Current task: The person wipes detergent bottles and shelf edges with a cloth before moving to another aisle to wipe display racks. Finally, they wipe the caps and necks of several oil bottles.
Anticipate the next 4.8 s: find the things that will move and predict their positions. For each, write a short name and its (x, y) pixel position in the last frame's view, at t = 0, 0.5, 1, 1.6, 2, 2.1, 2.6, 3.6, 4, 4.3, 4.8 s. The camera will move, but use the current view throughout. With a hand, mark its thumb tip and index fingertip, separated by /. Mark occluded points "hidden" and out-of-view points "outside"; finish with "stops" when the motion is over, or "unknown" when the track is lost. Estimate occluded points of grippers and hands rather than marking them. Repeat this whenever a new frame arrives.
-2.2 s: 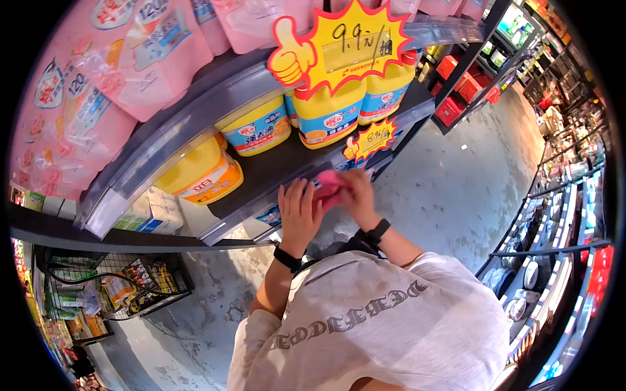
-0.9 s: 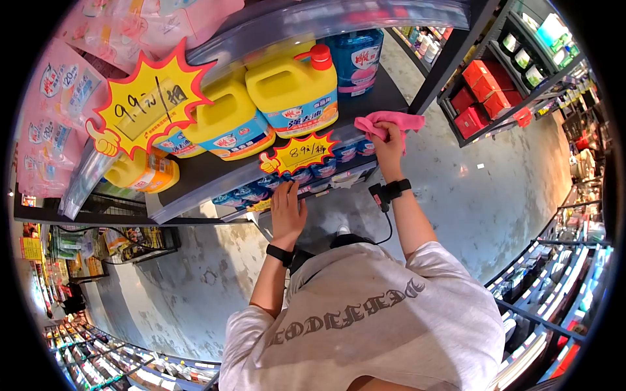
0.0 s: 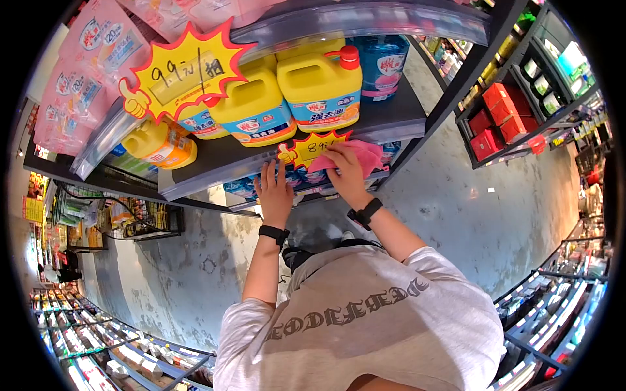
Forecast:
pink cleaning cloth: (356, 155) (360, 150) (337, 162) (318, 168) (326, 164) (317, 167) (333, 162) (401, 138) (385, 138) (277, 166) (268, 165)
right hand: (332, 163)/(326, 149) (363, 156)/(362, 139) (340, 174)/(339, 156) (337, 164)/(329, 152) (341, 167)/(335, 152) (330, 170)/(322, 155) (349, 164)/(342, 150) (405, 138)/(420, 130) (395, 140)/(404, 132) (285, 173)/(288, 156) (262, 180)/(268, 160)

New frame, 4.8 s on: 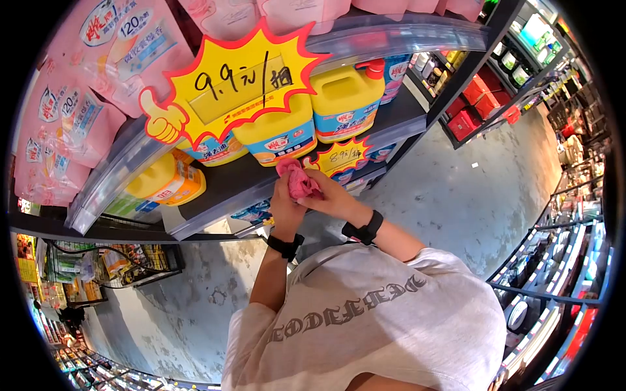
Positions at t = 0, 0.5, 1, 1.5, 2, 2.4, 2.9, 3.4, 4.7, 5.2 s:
pink cleaning cloth: (299, 181) (267, 191) (213, 214) (188, 233) (180, 242) (170, 253) (135, 278) (120, 298) (43, 242) (41, 248)
left hand: (308, 191)/(288, 169) (272, 206)/(264, 190) (223, 222)/(209, 213) (195, 243)/(180, 234) (200, 248)/(181, 239) (186, 259)/(170, 251) (143, 284)/(135, 279) (124, 299)/(117, 294) (46, 261)/(40, 255) (49, 261)/(42, 252)
right hand: (301, 197)/(299, 176) (281, 214)/(277, 195) (232, 244)/(216, 218) (201, 263)/(186, 243) (193, 262)/(181, 241) (179, 266)/(171, 248) (137, 286)/(133, 269) (119, 302)/(116, 291) (48, 247)/(45, 247) (47, 255)/(42, 252)

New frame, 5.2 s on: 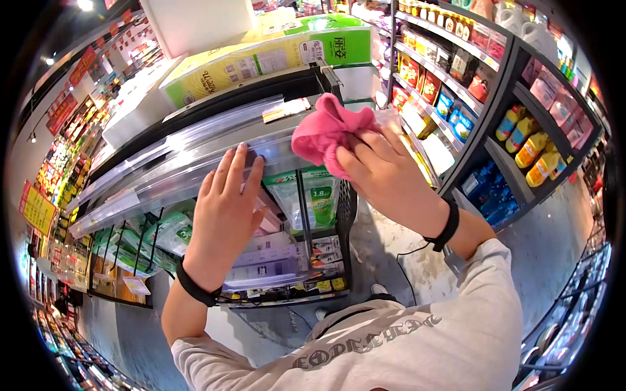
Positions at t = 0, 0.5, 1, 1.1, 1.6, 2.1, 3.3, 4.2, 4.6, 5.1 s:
pink cleaning cloth: (327, 132) (325, 134) (436, 151) (441, 154) (430, 174) (399, 196) (303, 228) (309, 221) (308, 263) (219, 230)
left hand: (256, 204)/(259, 155) (258, 207)/(255, 159) (256, 201)/(256, 155) (251, 200)/(251, 153) (186, 131)/(187, 120) (186, 227)/(182, 205) (313, 270)/(309, 252) (318, 263)/(301, 250) (315, 268)/(298, 253) (229, 326)/(210, 319)
right hand: (356, 168)/(341, 147) (353, 176)/(346, 143) (440, 158)/(453, 138) (443, 159)/(456, 140) (435, 177)/(444, 157) (407, 215)/(412, 189) (323, 237)/(308, 229) (327, 241)/(311, 227) (305, 274)/(302, 252) (230, 248)/(215, 230)

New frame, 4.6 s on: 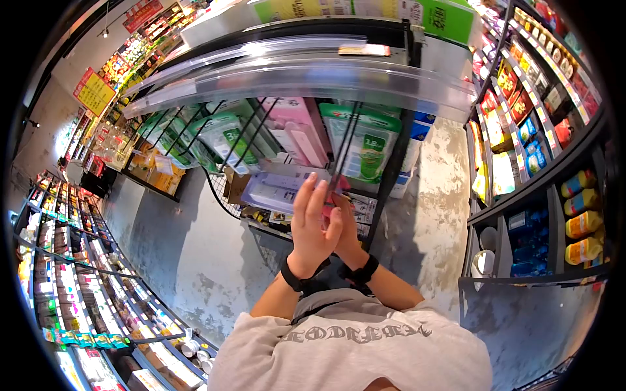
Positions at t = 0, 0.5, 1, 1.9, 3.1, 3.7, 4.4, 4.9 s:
pink cleaning cloth: (330, 203) (260, 138) (284, 105) (254, 164) (197, 141) (226, 133) (187, 151) (177, 122)
left hand: (330, 207)/(318, 181) (229, 231)/(215, 216) (202, 243)/(197, 230) (197, 249)/(194, 239) (212, 232)/(212, 222) (203, 210)/(203, 200) (171, 190)/(172, 183) (166, 142)/(165, 129)
right hand: (322, 213)/(329, 190) (264, 159)/(257, 137) (283, 121)/(278, 101) (251, 166)/(262, 150) (198, 163)/(191, 147) (224, 150)/(224, 132) (186, 163)/(187, 145) (180, 136)/(175, 119)

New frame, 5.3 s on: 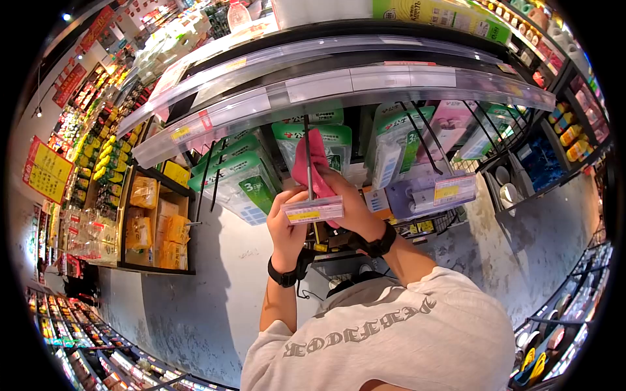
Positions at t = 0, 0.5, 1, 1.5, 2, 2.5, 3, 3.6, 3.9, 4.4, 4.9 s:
pink cleaning cloth: (312, 161) (311, 144) (326, 181) (243, 188) (236, 170) (246, 190) (206, 166) (232, 190) (272, 242) (177, 278) (139, 292)
left hand: (306, 205)/(306, 190) (314, 185)/(304, 166) (314, 211)/(309, 196) (231, 224)/(217, 216) (233, 215)/(222, 198) (239, 223)/(223, 202) (213, 229)/(208, 217) (221, 230)/(209, 214) (232, 240)/(216, 220) (174, 279)/(168, 270) (139, 298)/(134, 294)
right hand: (314, 200)/(311, 169) (320, 174)/(311, 147) (326, 214)/(318, 190) (253, 213)/(241, 193) (239, 190)/(229, 165) (251, 212)/(245, 185) (226, 181)/(207, 166) (249, 207)/(233, 188) (263, 256)/(278, 223) (178, 289)/(173, 272) (141, 293)/(140, 288)

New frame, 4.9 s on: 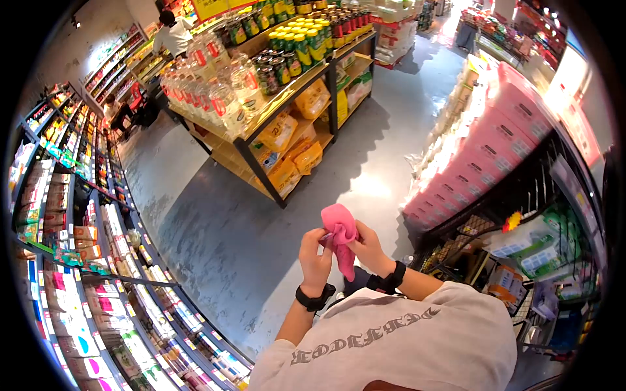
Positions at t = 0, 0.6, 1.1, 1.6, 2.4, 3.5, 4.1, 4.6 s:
pink cleaning cloth: (339, 232) (241, 141) (220, 82) (222, 86) (186, 87) (165, 78) stops
left hand: (330, 238)/(327, 229) (231, 147)/(229, 139) (224, 112)/(219, 109) (226, 113)/(227, 109) (190, 112)/(192, 104) (170, 81)/(165, 73) (170, 79)/(173, 72) (167, 89)/(167, 79)
right hand: (343, 235)/(341, 225) (244, 134)/(241, 129) (218, 94)/(220, 83) (220, 88)/(223, 79) (187, 85)/(189, 77) (167, 79)/(164, 74) (171, 73)/(172, 70) (169, 75)/(172, 72)

